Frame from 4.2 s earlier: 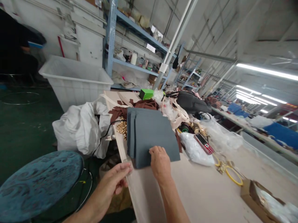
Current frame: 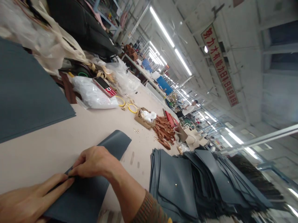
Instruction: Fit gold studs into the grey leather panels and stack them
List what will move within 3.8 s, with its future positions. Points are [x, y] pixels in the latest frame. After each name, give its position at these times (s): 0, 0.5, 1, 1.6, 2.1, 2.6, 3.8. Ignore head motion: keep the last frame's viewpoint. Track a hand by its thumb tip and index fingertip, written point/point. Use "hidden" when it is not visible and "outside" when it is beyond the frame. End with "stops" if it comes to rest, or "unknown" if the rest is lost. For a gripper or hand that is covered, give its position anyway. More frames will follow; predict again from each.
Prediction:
grey leather panel: [88, 183] [100, 167] [179, 178] [174, 175] stops
grey leather panel: [28, 96] [28, 96] [28, 96] [28, 96] [28, 96] [28, 96] outside
gold stud: [71, 175] [73, 175] [181, 185] hidden hidden hidden hidden
right hand: [71, 177]/[75, 174] [112, 171]/[123, 152] [194, 176]/[195, 167] outside/[35, 222] outside unknown

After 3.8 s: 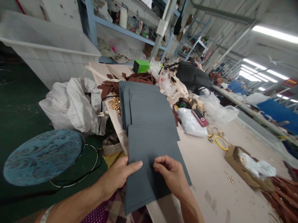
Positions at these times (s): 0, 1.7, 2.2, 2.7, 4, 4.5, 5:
grey leather panel: [153, 166] [188, 192] [189, 189] [196, 187] [191, 204] outside hidden
gold stud: [154, 165] hidden hidden hidden hidden [211, 215] hidden
right hand: [155, 164]/[154, 165] [221, 182]/[216, 178] [236, 172]/[236, 172] [220, 179]/[217, 179] [174, 181]/[177, 184] outside outside

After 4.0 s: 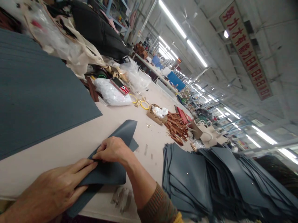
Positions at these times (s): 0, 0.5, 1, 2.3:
grey leather panel: [108, 166] [138, 163] [191, 177] hidden
right hand: [92, 159]/[96, 160] [153, 157]/[155, 144] [170, 173]/[170, 166] [67, 174]/[62, 171]

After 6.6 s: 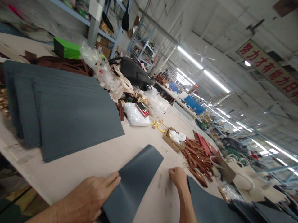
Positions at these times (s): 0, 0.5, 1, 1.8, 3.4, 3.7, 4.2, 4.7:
grey leather panel: [133, 183] [130, 181] [128, 179] [128, 191] outside stops
grey leather panel: [77, 121] [77, 121] [77, 121] [77, 121] [77, 121] [77, 121] [77, 119] [59, 193]

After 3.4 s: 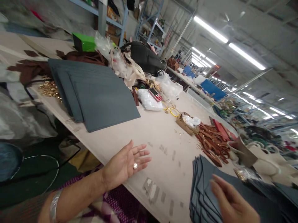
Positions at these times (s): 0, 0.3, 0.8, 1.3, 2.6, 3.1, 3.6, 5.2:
grey leather panel: [106, 102] [106, 102] [103, 100] [103, 146] [140, 145] [145, 146] [149, 147] hidden
left hand: [133, 140]/[146, 146] [125, 136]/[141, 142] [71, 136]/[87, 138] [81, 152]/[91, 150] [126, 162]/[135, 146] unknown

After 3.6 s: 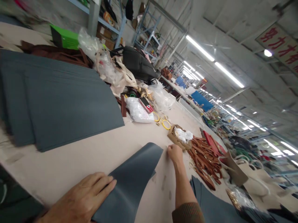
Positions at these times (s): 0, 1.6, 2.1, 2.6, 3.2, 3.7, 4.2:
grey leather panel: [131, 183] hidden [129, 181] outside outside outside outside
gold stud: hidden hidden [113, 178] [186, 222] outside outside outside
left hand: [93, 210]/[118, 185] [57, 163]/[65, 154] unknown
right hand: [171, 147]/[169, 148] [68, 138]/[70, 138] [117, 178]/[119, 172] outside/[227, 207] outside outside outside

